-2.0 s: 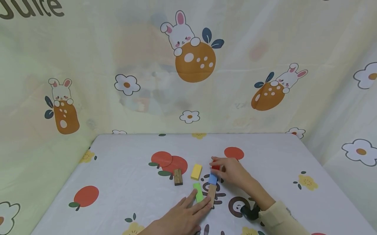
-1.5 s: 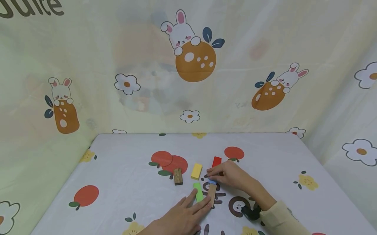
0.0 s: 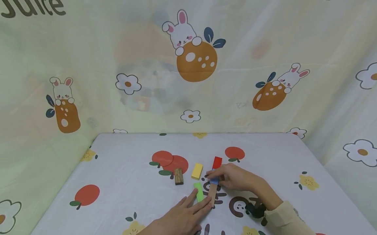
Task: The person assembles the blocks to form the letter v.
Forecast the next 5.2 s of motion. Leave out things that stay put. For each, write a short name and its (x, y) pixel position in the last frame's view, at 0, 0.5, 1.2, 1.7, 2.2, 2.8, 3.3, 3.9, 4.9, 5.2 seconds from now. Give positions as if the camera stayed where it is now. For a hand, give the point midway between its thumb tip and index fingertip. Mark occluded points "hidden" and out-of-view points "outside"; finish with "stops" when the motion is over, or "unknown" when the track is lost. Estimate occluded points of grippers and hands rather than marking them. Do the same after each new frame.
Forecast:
right hand: (218, 178) (222, 162) (221, 163) (221, 164) (221, 163) (222, 162) (220, 172) (217, 181) stops

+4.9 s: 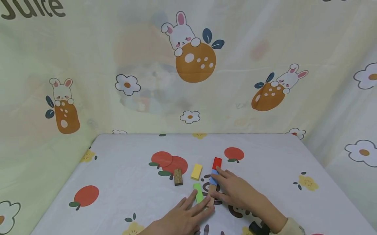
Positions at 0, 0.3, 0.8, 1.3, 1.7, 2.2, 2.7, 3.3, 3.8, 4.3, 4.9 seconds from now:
left hand: (215, 216) (214, 215) (209, 194) (196, 173) (194, 169) (199, 167) (202, 170) (202, 170) (198, 170) (201, 169) (202, 171)

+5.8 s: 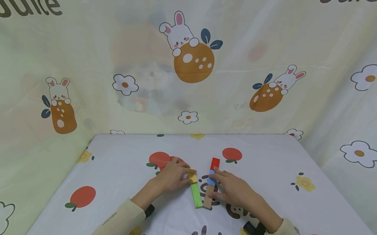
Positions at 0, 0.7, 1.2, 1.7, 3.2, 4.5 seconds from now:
left hand: (201, 175) (200, 176) (198, 176) (198, 176) (201, 177) (184, 176)

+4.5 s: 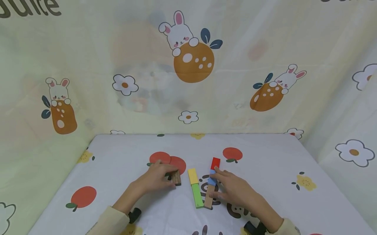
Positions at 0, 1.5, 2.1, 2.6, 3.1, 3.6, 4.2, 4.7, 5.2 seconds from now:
dark brown wooden block: (176, 178) (178, 169) (181, 165) (183, 163) (183, 163) (185, 163) (188, 162) stops
left hand: (184, 176) (186, 168) (188, 163) (190, 160) (188, 161) (190, 161) (193, 160) stops

